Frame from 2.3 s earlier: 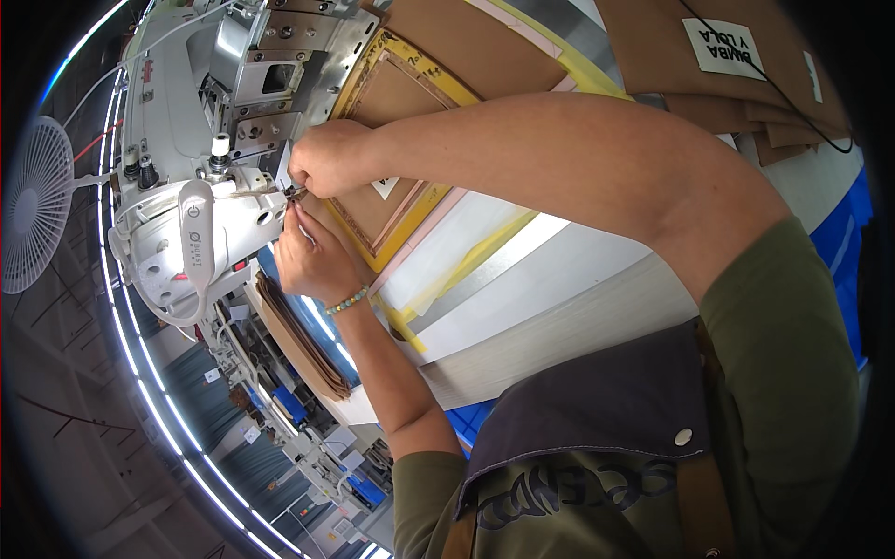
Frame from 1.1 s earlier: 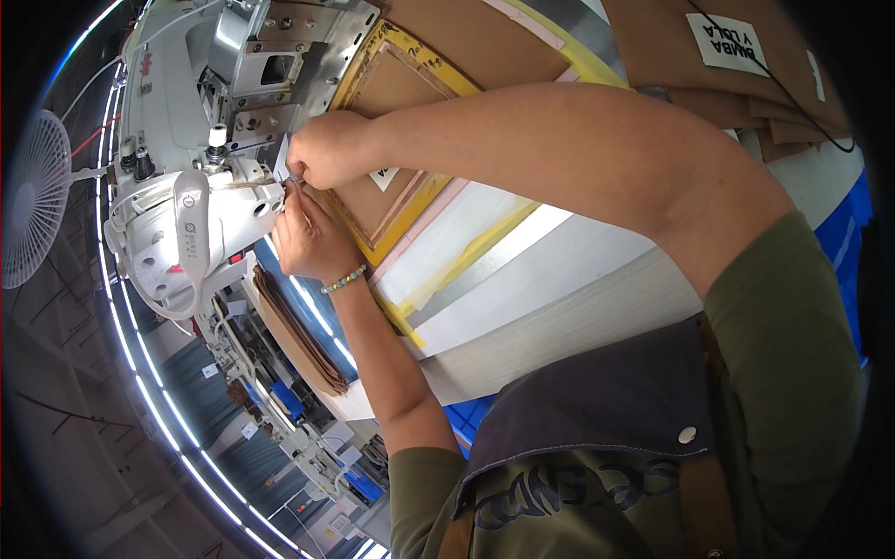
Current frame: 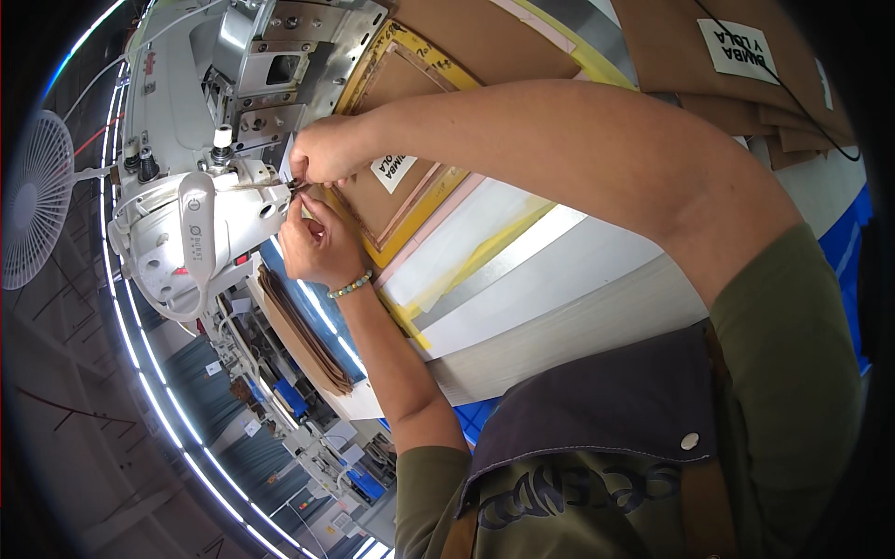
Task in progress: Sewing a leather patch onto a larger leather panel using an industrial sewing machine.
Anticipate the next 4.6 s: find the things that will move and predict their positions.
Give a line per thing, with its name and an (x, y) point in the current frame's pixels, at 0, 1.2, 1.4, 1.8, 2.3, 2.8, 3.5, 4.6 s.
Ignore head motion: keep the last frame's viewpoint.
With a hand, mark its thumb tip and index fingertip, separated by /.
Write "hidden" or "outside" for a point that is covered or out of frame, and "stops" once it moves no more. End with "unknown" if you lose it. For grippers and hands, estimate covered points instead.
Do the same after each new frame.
right hand: (317, 178)/(300, 188) (315, 178)/(298, 187) (315, 179)/(300, 188) (316, 177)/(300, 189) (309, 179)/(301, 183) (332, 178)/(321, 180) (320, 189)/(323, 188) (328, 164)/(327, 169)

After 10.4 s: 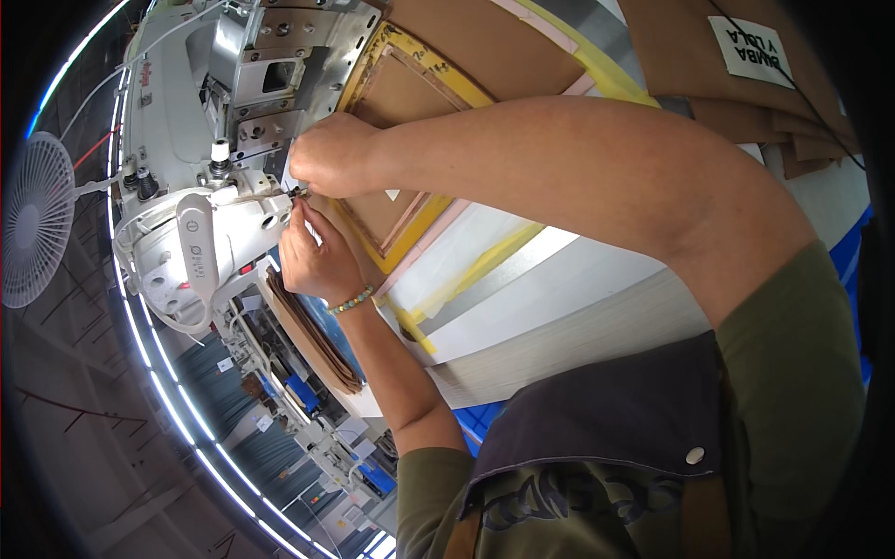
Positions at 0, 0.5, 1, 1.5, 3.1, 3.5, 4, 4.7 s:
left hand: (302, 207)/(298, 203) (306, 204)/(297, 201) (312, 212)/(309, 209) (316, 207)/(319, 200) (305, 213)/(298, 205) stops
right hand: (319, 183)/(320, 176) (322, 183)/(323, 177) (336, 183)/(327, 183) (329, 191)/(337, 187) (329, 173)/(331, 176) stops

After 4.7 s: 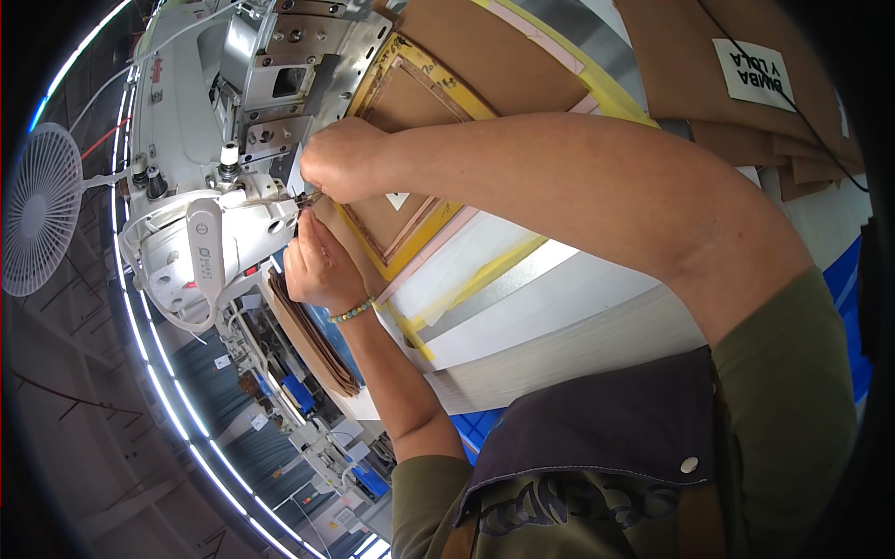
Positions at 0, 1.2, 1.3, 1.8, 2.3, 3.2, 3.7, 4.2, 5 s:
thread snips on a black cord: hidden hidden hidden hidden hidden hidden hidden (758, 22) (315, 186)
right hand: (335, 181)/(333, 185) (312, 191)/(316, 195) (315, 192)/(322, 196) (313, 195)/(320, 196) (315, 192)/(321, 195) (338, 164)/(335, 136) unknown

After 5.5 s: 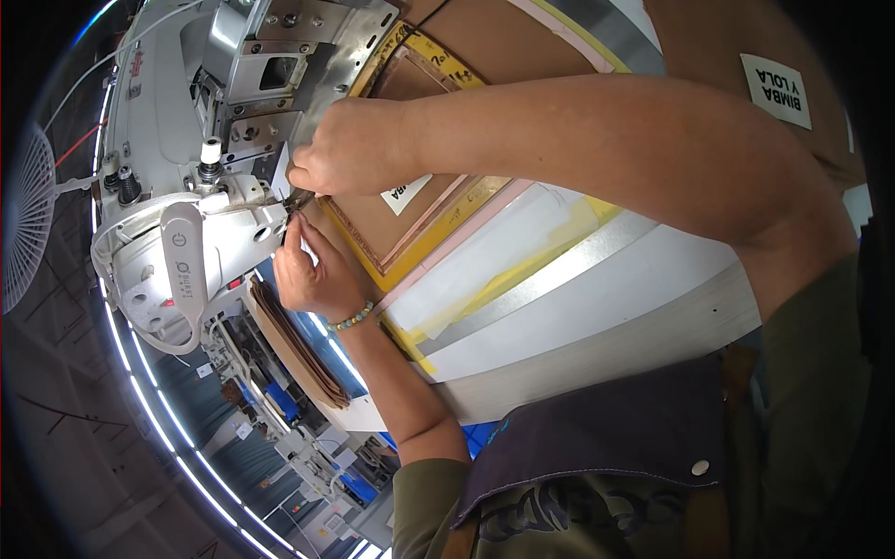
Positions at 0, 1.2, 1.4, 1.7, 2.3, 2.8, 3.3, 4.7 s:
left hand: (300, 220)/(294, 218) (297, 216)/(293, 220) (296, 219)/(290, 216) (295, 220)/(290, 219) (297, 216)/(288, 217) (302, 216)/(292, 220) (304, 213)/(291, 218) (334, 249)/(327, 232)

